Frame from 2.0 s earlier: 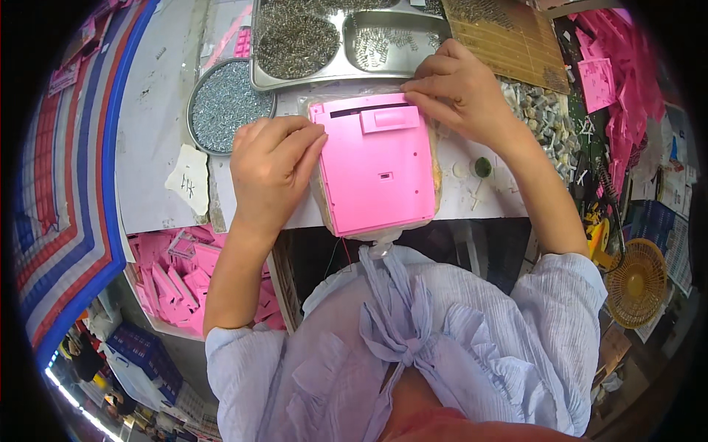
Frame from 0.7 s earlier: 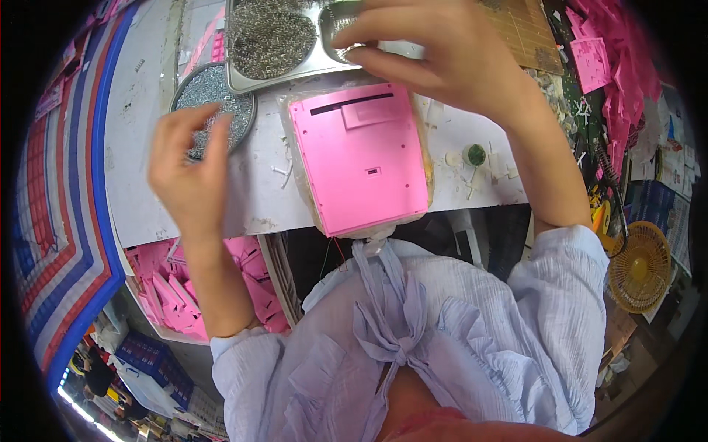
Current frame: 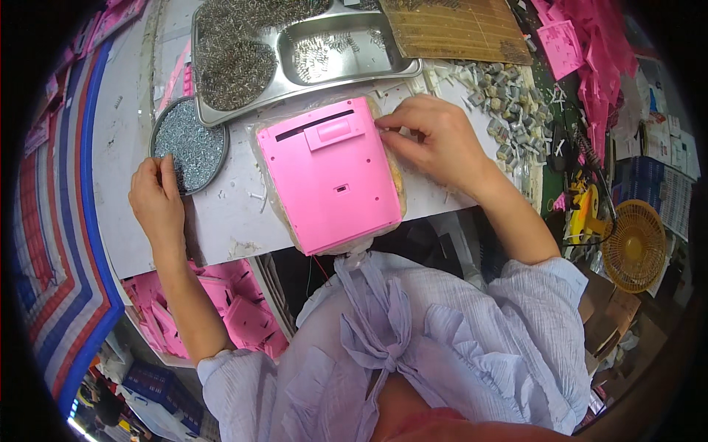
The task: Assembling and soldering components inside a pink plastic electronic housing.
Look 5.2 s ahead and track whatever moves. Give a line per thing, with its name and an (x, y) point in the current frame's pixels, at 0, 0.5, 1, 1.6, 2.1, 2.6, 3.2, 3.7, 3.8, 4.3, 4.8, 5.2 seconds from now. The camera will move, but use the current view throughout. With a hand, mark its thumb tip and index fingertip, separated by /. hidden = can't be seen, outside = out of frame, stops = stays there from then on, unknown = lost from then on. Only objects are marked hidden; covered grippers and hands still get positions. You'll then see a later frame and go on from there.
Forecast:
grey electric screwdriver: hidden hidden hidden hidden hidden (561, 274) (549, 258) (566, 262) (576, 259) (526, 266) (510, 266) (506, 201)
left hand: (166, 159)/(163, 165) (221, 196)/(216, 199) (367, 205)/(368, 198) (240, 166)/(226, 155) (180, 152)/(174, 155) (350, 221)/(334, 220) (334, 227)/(320, 224) (389, 231)/(377, 228) (392, 236)/(381, 230) (345, 199)/(328, 200) (348, 204)/(334, 195) (349, 207)/(334, 199)
right hand: (388, 136)/(381, 123) (388, 145)/(386, 133) (389, 163)/(378, 149) (450, 41)/(443, 23) unknown

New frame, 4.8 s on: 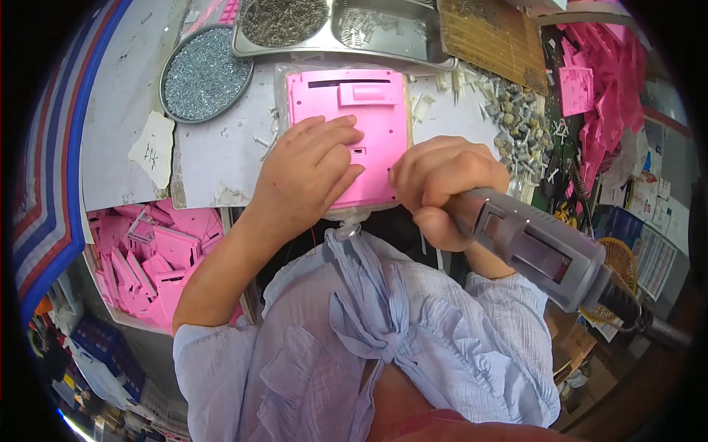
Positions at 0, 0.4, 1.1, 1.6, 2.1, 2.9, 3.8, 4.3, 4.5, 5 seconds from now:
closed pink plastic housing: (347, 137) (347, 135) (349, 136) (348, 136) (345, 132) (332, 138) stops
grey electric screwdriver: (529, 243) (536, 174) (516, 25) (518, 239) (530, 163) outside (322, 22) (312, 115) (341, 154) (330, 209)
left hand: (357, 170)/(346, 157) (357, 174)/(345, 162) (357, 177)/(339, 174) (353, 176)/(341, 169) (346, 178)/(347, 167) (211, 86)/(204, 83) (293, 143)/(284, 132) (246, 115)/(237, 108) (215, 81)/(211, 81) (263, 126)/(255, 126)
right hand: (413, 219)/(435, 197) (420, 155)/(441, 145) (426, 40)/(421, 30) (408, 225)/(425, 195) (518, 270)/(470, 185) (300, 11)/(299, 10) (309, 67)/(264, 40) (280, 162)/(272, 116) (256, 200)/(277, 154) (271, 223)/(283, 187)

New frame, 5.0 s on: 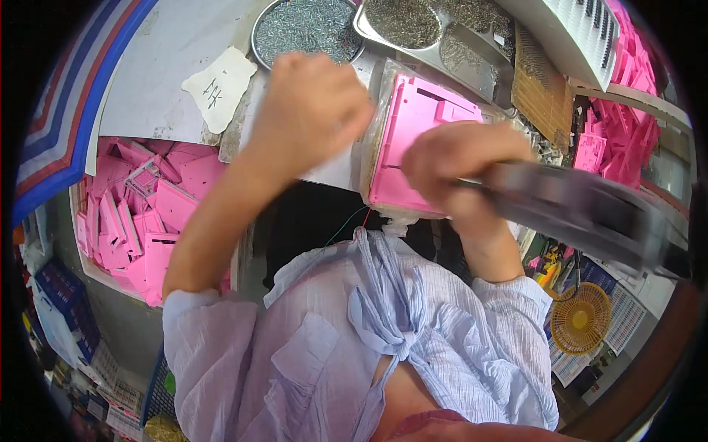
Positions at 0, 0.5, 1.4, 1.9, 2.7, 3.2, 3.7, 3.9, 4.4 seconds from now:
closed pink plastic housing: (423, 144) (423, 144) (431, 144) (424, 146) (149, 221) hidden hidden hidden hidden
grey electric screwdriver: (559, 204) (563, 235) (595, 208) (581, 218) (607, 209) (620, 176) (620, 181) (554, 88) (554, 88)
left hand: (359, 109)/(352, 105) (372, 194)/(382, 177) (426, 175)/(448, 159) (420, 173)/(442, 159) (143, 242)/(137, 253) (136, 61)/(112, 57) unknown
right hand: (435, 200)/(451, 174) (489, 263)/(487, 208) (566, 178)/(568, 169) (542, 185)/(534, 181) (616, 218)/(614, 198) (611, 179)/(603, 135) (603, 165)/(605, 136) (606, 169)/(636, 165) (477, 128)/(450, 97)

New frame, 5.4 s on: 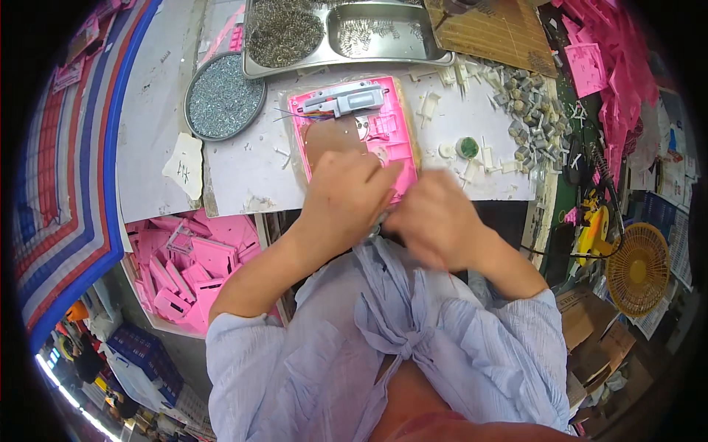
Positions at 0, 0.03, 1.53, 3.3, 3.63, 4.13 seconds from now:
white plastic latch with stem: (428, 106) (428, 106) (428, 106) hidden hidden (470, 100)
left hand: (386, 194)/(392, 170) (387, 198)/(395, 177) (326, 229)/(325, 217) (323, 229)/(325, 213) (349, 74)/(343, 62) (379, 41)/(369, 30)
right hand: (409, 221)/(393, 205) (411, 238)/(391, 221) outside (435, 130)/(422, 112) (450, 121)/(450, 102) (466, 119)/(469, 94)

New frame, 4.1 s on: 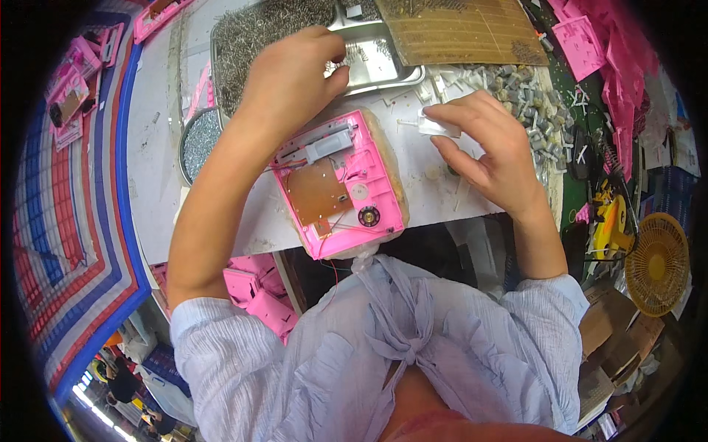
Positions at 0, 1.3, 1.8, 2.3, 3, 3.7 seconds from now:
white plastic latch with stem: (436, 127) (431, 225) (431, 193) (363, 188) (362, 185) (371, 191)
left hand: (342, 73)/(331, 64) (361, 161)/(351, 159) (364, 183)/(367, 174) (333, 187)/(329, 183) (330, 183)/(326, 183) (325, 190)/(322, 174)
right hand: (440, 144)/(438, 117) (431, 238)/(427, 214) (431, 209)/(428, 185) (386, 198)/(377, 186) (377, 201)/(369, 187) (517, 165)/(526, 153)

